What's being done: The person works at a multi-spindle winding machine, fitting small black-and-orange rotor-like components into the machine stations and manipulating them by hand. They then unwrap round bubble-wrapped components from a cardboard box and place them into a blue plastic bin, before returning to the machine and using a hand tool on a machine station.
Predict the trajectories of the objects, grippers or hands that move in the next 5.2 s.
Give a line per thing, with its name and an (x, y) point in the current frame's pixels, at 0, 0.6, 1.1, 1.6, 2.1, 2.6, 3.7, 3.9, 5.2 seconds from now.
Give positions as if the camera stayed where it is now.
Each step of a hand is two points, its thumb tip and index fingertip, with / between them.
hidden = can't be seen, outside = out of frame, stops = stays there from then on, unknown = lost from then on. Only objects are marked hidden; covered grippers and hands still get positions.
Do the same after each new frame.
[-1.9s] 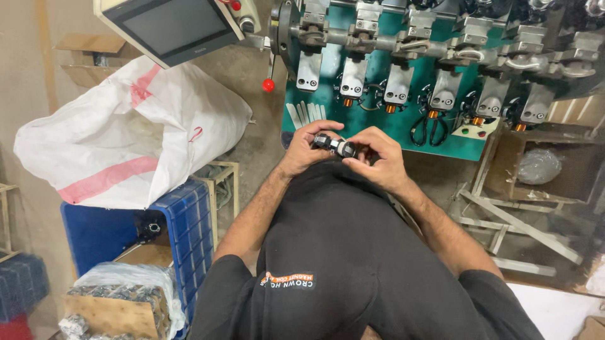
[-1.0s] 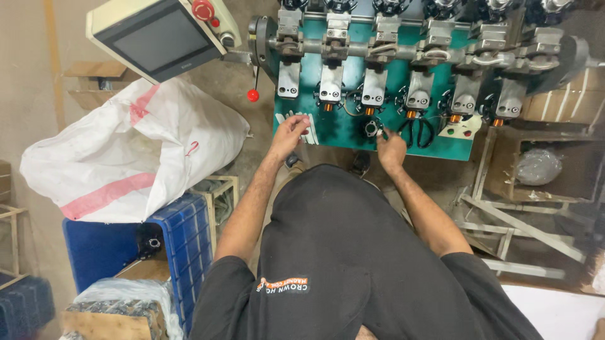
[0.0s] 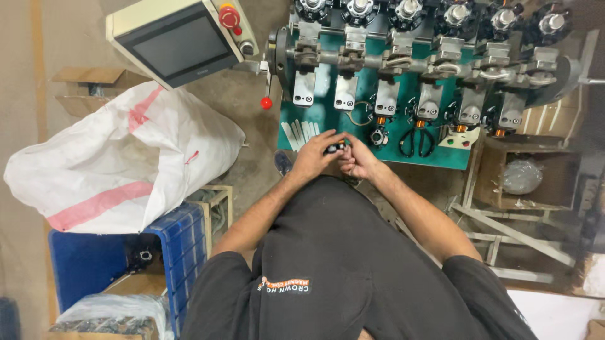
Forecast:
black stator with copper coil: (337, 148) (332, 144) (336, 145) (328, 130) (295, 158) (308, 145) (383, 138) stops
black stator with copper coil: (383, 113) (383, 113) (383, 113) (383, 113) (383, 113) (383, 113) (383, 113) (383, 113) (341, 152)
left hand: (342, 155)/(344, 135) (322, 126)/(332, 131) (328, 125)/(337, 132) (327, 126)/(325, 118) (301, 156)/(298, 155) (319, 145)/(317, 131) (288, 156)/(293, 155) (306, 146)/(311, 145) (339, 142)/(342, 143)
right hand: (344, 130)/(340, 147) (355, 140)/(351, 135) (357, 144)/(349, 137) (335, 165)/(333, 161) (317, 144)/(317, 146) (343, 147)/(348, 151) (388, 146)/(388, 146) (390, 142)/(390, 140) (348, 139)/(343, 137)

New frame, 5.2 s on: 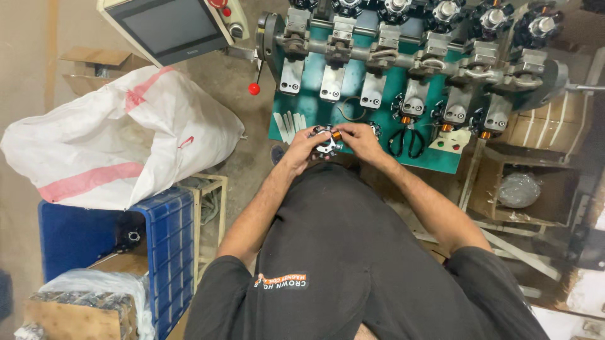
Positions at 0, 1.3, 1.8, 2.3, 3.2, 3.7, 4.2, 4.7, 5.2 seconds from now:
black stator with copper coil: hidden hidden hidden hidden hidden (375, 146) (477, 265) outside hidden
black stator with copper coil: (373, 129) (373, 129) (373, 129) (373, 129) (378, 138) (381, 143) (489, 268) outside hidden
black stator with copper coil: (326, 143) (272, 145) (285, 138) (308, 129) (376, 131) (390, 141) (499, 270) outside hidden
white tape strip: (303, 123) (308, 135) (306, 138) (322, 128) hidden hidden hidden hidden hidden
left hand: (328, 134)/(331, 135) (278, 142)/(280, 141) (296, 143)/(288, 125) (318, 142)/(318, 113) (380, 127)/(378, 111) (377, 117)/(373, 112) (384, 87)/(394, 91) (394, 81)/(404, 85) (405, 78)/(413, 86)
right hand: (338, 133)/(333, 130) (307, 142)/(306, 145) (319, 144)/(327, 150) (328, 141)/(329, 125) (372, 140)/(388, 136) (380, 144)/(370, 130) (484, 274)/(480, 254) outside (409, 121)/(390, 122)

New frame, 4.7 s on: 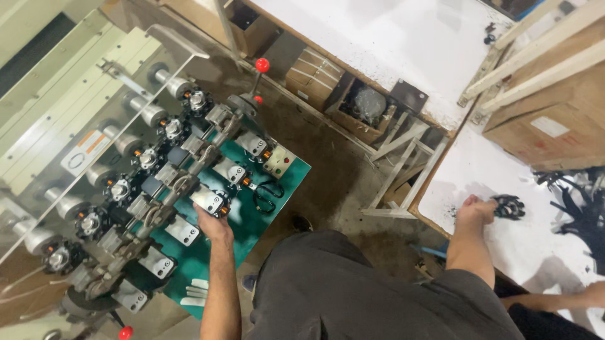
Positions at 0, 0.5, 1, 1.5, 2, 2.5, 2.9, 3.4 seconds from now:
black stator with copper coil: (218, 206) (210, 212) (210, 213) (227, 256) (184, 283) (175, 297) (152, 305) (156, 324)
left hand: (191, 202)/(202, 192) (187, 199)/(201, 190) (190, 197)/(204, 189) (239, 237)/(239, 236) (199, 266)/(194, 264) (193, 272)/(180, 273) (156, 291)/(174, 274) (176, 308)/(179, 303)
right hand: (494, 193)/(483, 194) (229, 203)/(228, 213) (213, 184)/(212, 198) (223, 228)/(231, 242) (196, 247)/(190, 256) (196, 260)/(186, 262) (172, 281)/(165, 283) (225, 282)/(230, 280)

